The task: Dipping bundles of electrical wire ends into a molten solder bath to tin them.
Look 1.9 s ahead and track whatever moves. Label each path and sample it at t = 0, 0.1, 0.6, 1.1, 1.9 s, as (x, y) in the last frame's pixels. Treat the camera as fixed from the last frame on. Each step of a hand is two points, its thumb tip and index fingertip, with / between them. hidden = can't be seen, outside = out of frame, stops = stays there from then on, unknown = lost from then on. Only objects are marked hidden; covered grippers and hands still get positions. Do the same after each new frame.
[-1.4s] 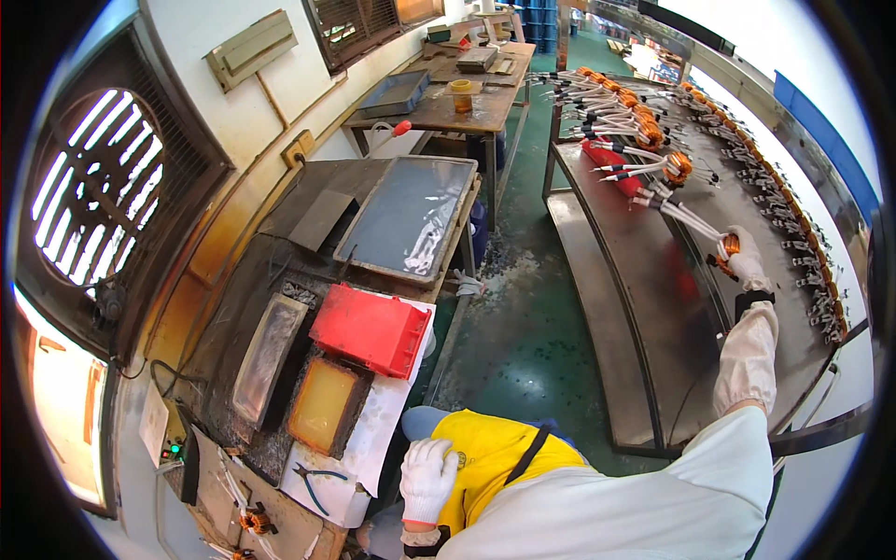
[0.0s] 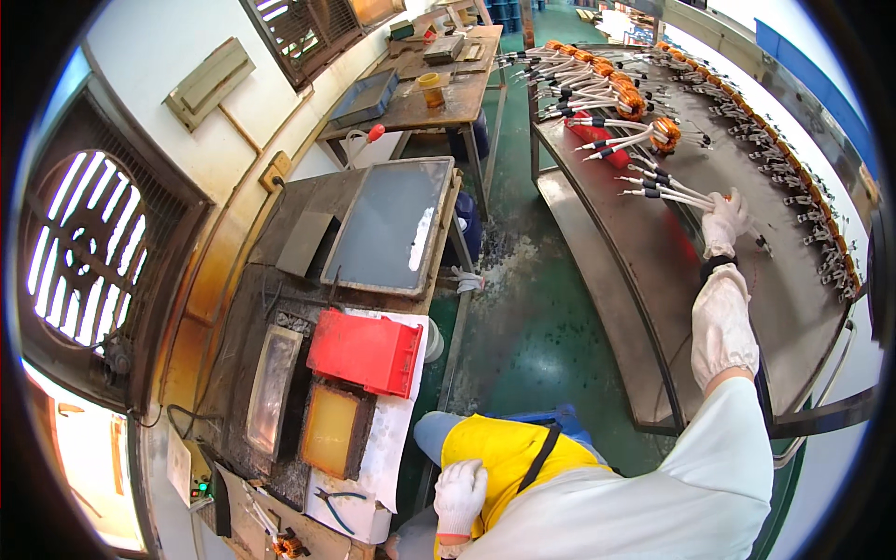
copper coil with white wire leads: (700, 203) (696, 195) (663, 162) stops
left hand: (481, 471)/(477, 464) (487, 467)/(482, 460) (499, 459)/(493, 453) (497, 455)/(490, 447) (494, 463)/(496, 448)
right hand: (710, 210)/(713, 200) (703, 199)/(703, 190) (669, 163)/(668, 154) (692, 160)/(708, 166) (677, 148)/(696, 156)

